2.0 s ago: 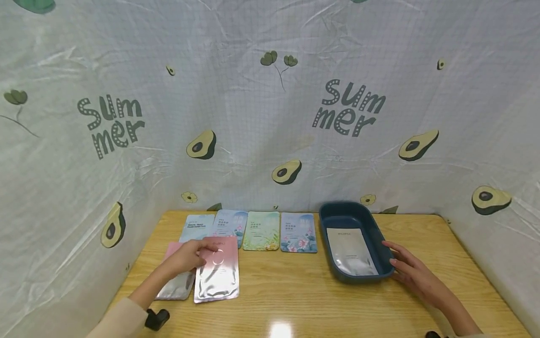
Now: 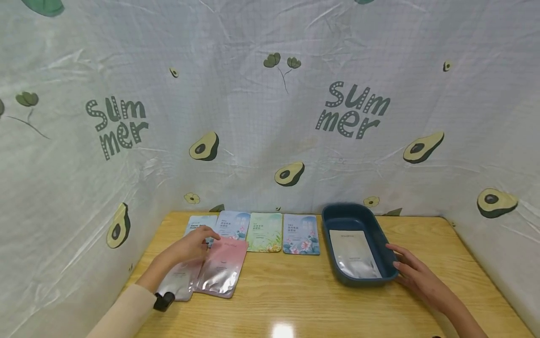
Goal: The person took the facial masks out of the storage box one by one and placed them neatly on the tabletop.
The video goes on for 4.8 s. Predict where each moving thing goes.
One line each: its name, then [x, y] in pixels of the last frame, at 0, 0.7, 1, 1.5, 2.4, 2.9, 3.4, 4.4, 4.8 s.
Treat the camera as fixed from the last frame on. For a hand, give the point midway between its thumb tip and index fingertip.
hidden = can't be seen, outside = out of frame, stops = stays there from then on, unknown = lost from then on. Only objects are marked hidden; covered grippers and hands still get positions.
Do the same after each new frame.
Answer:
left hand: [210, 246] [259, 237] [277, 232] [303, 222] [341, 203] [349, 199] [348, 219] [350, 231] [347, 231]

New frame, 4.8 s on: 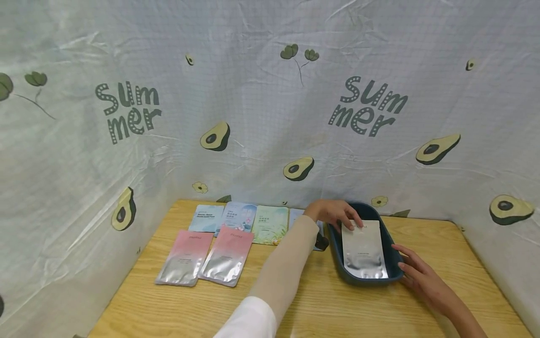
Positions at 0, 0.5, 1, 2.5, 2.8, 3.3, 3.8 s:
cream and silver facial mask packet: [364, 249] [366, 249] [368, 249] [370, 244] [370, 240] [369, 231] [360, 226]
left hand: [355, 229] [359, 228] [361, 230] [363, 231] [361, 225] [357, 218] [347, 211]

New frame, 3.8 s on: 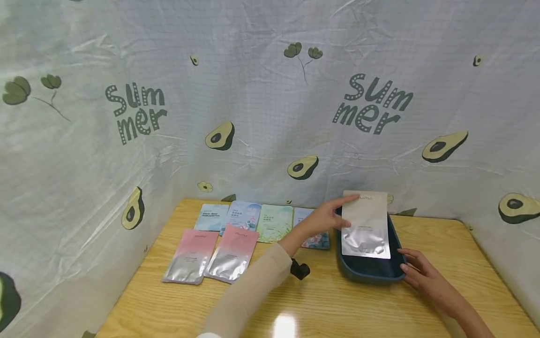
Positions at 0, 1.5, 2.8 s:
cream and silver facial mask packet: [365, 224] [300, 232] [269, 261]
left hand: [352, 210] [290, 217] [263, 245]

